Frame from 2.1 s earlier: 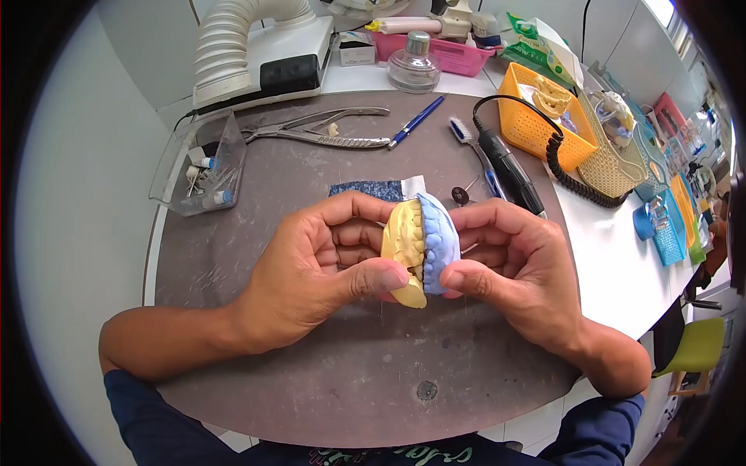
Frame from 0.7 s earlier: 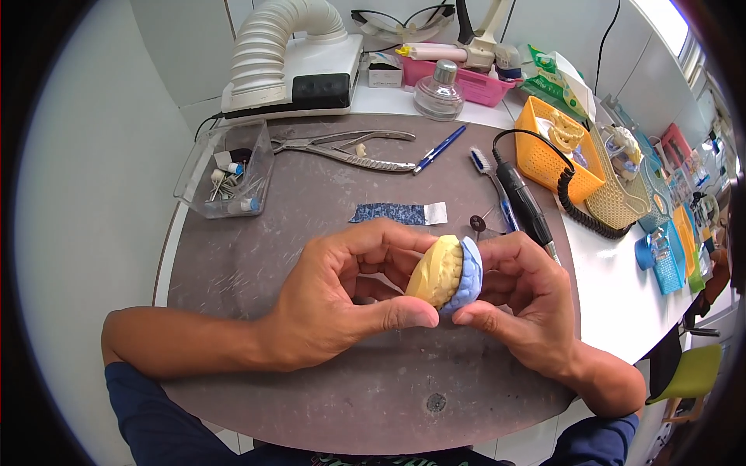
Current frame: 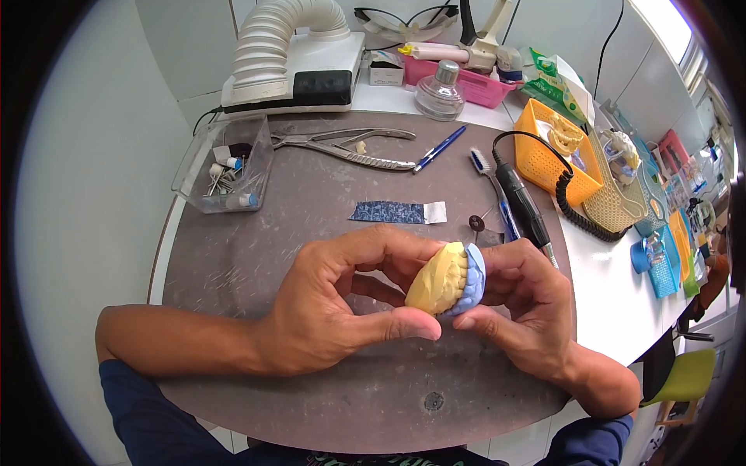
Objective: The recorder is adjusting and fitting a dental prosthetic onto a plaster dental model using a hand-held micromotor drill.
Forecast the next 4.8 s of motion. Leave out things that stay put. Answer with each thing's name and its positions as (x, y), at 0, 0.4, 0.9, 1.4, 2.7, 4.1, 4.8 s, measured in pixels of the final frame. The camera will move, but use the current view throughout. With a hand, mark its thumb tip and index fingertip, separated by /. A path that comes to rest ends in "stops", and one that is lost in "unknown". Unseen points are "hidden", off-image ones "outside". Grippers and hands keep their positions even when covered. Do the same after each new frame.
yellow plaster dental model: (438, 280) (427, 274) (420, 268) (415, 271) (413, 290) (422, 276) (430, 296)
blue plaster dental model: (472, 280) (458, 272) (446, 267) (438, 261) (437, 274) (456, 253) (462, 262)
left hand: (433, 336)/(446, 254) (437, 307)/(430, 249) (427, 299)/(425, 242) (427, 306)/(413, 248) (425, 340)/(403, 261) (422, 301)/(419, 230) (406, 314)/(419, 300)
right hand: (456, 322)/(463, 262) (456, 305)/(452, 264) (450, 306)/(452, 260) (450, 298)/(443, 246) (451, 321)/(447, 247) (449, 318)/(463, 268) (448, 325)/(457, 293)

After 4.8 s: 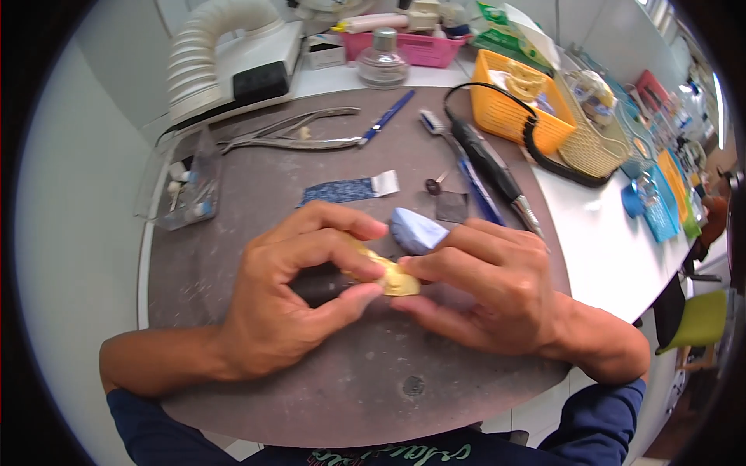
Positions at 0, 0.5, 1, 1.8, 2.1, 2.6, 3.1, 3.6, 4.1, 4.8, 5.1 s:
yellow plaster dental model: (388, 275) (379, 280) (380, 281) (376, 280) (366, 272) stops
blue plaster dental model: (416, 231) (416, 231) (416, 231) (416, 231) (416, 231) (416, 231) (404, 228) (401, 222) stops
small tooth-colored dental crown: (389, 275) (380, 278) (388, 279) (396, 282) (391, 272) (384, 305) (398, 305) (389, 292) stops
black micromotor drill handpiece: (492, 170) (492, 170) (495, 171) (541, 195) (513, 254) (509, 259) (459, 296) (502, 330) (500, 358) stops
left hand: (366, 297)/(374, 281) (365, 289)/(367, 274) (380, 290)/(377, 274) (380, 294)/(379, 277) (369, 291)/(379, 264) (373, 319)/(381, 293) (380, 318)/(397, 291) (382, 308)/(385, 284) unknown
right hand: (417, 302)/(417, 267) (408, 308)/(431, 279) (481, 176)/(529, 191) (533, 189)/(477, 166) (438, 264)/(463, 209) (475, 286)/(455, 173) (416, 291)/(409, 264) (429, 342)/(443, 237) (425, 342)/(446, 310) (420, 344)/(439, 313) (419, 346)/(440, 311)

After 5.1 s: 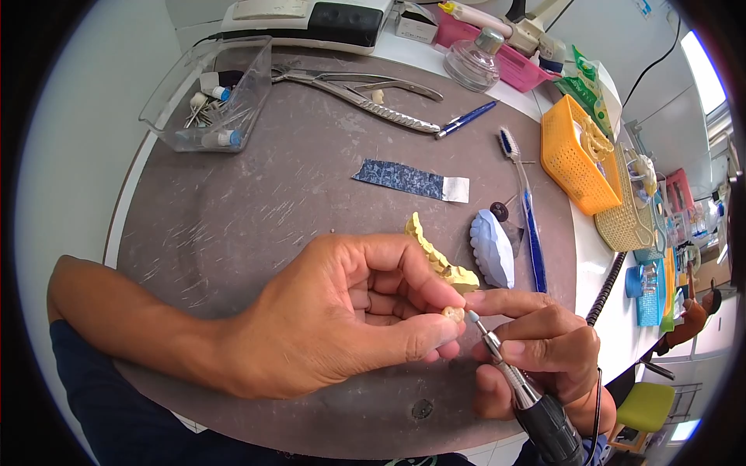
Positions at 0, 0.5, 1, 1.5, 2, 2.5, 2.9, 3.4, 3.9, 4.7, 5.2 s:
black micromotor drill handpiece: (532, 403) (529, 404) (526, 405) (526, 404) (532, 402) (522, 403) (518, 414) (521, 407) (520, 407) (520, 407) (527, 404)

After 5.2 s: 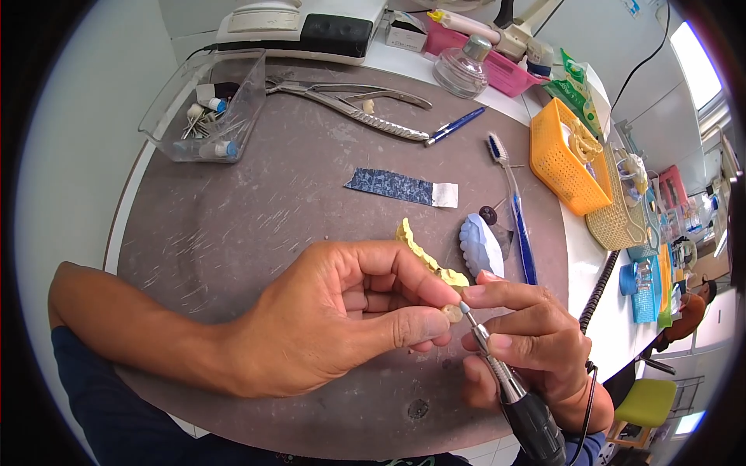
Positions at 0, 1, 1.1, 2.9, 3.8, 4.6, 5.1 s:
small tooth-colored dental crown: (452, 313) (454, 321) (455, 322) (450, 337) (451, 334) (425, 260) (410, 219)
black micromotor drill handpiece: (519, 400) (517, 405) (518, 406) (516, 406) (517, 406) (605, 199) (533, 198)
left hand: (441, 323)/(446, 304) (439, 324)/(453, 309) (440, 324)/(453, 311) (438, 339)/(450, 329) (438, 339)/(450, 329) (420, 312)/(408, 301) (406, 228)/(405, 206)
right hand: (448, 367)/(489, 338) (450, 365)/(485, 343) (450, 366)/(485, 344) (448, 377)/(480, 352) (452, 376)/(481, 351) (573, 195)/(577, 213) (530, 215)/(556, 200)

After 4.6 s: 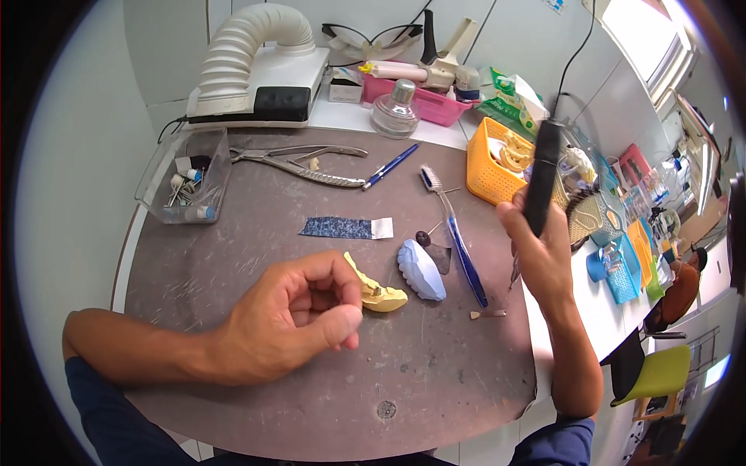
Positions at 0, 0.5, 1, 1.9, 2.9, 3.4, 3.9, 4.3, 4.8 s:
yellow plaster dental model: (373, 291) (373, 291) (365, 292) (369, 295) (360, 287) (367, 273) (365, 257) stops
blue plaster dental model: (421, 270) (421, 270) (421, 270) (421, 270) (421, 270) (421, 270) (421, 270) (421, 270) (431, 232)
small tooth-colored dental crown: (363, 281) (349, 251) (379, 283) (378, 298) (378, 296) (385, 285) (383, 263) (380, 261) (370, 267)
black micromotor drill handpiece: (537, 198) (473, 214) (465, 199) stops
left hand: (364, 323)/(356, 317) (347, 258)/(345, 241) (364, 288)/(369, 274) (359, 307)/(367, 293) (356, 300)/(369, 285) (371, 293)/(379, 230) (366, 257)/(366, 211) (364, 253)/(367, 209) (359, 245)/(371, 201)
right hand: (504, 202)/(515, 218) (472, 230)/(497, 211) (400, 310)/(410, 290) (394, 318)/(420, 305) (393, 311)/(392, 297) (406, 289)/(407, 281) (413, 270)/(407, 259) (447, 254)/(447, 228) (439, 258)/(447, 218)

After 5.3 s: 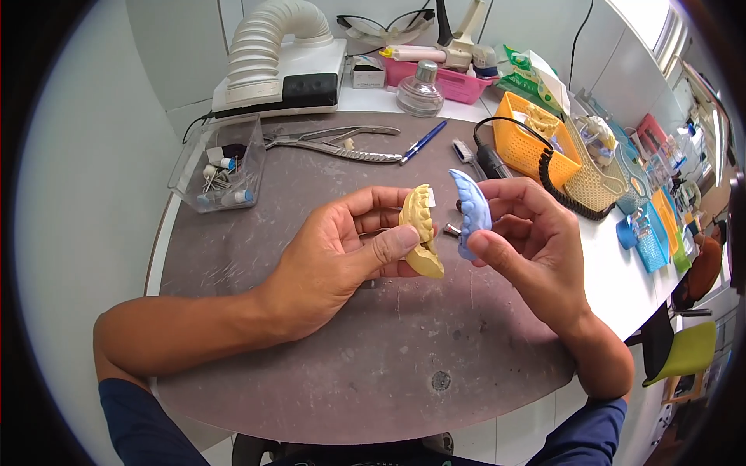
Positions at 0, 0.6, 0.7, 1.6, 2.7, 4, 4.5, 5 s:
yellow plaster dental model: (421, 231) (423, 237) (425, 238) (421, 235) (419, 235) (421, 245) (419, 245) (411, 245)
blue plaster dental model: (471, 213) (452, 232) (454, 234) (449, 232) (450, 230) (452, 243) (449, 242) (442, 231)
left hand: (417, 228)/(421, 199) (425, 233)/(419, 204) (427, 237)/(421, 206) (429, 237)/(418, 206) (426, 247)/(416, 211) (431, 260)/(420, 222) (435, 270)/(419, 220) (428, 270)/(413, 215)
right hand: (475, 233)/(480, 191) (454, 256)/(454, 209) (455, 258)/(454, 209) (457, 254)/(455, 203) (453, 263)/(457, 207) (449, 276)/(460, 224) (449, 276)/(456, 221) (454, 268)/(449, 215)

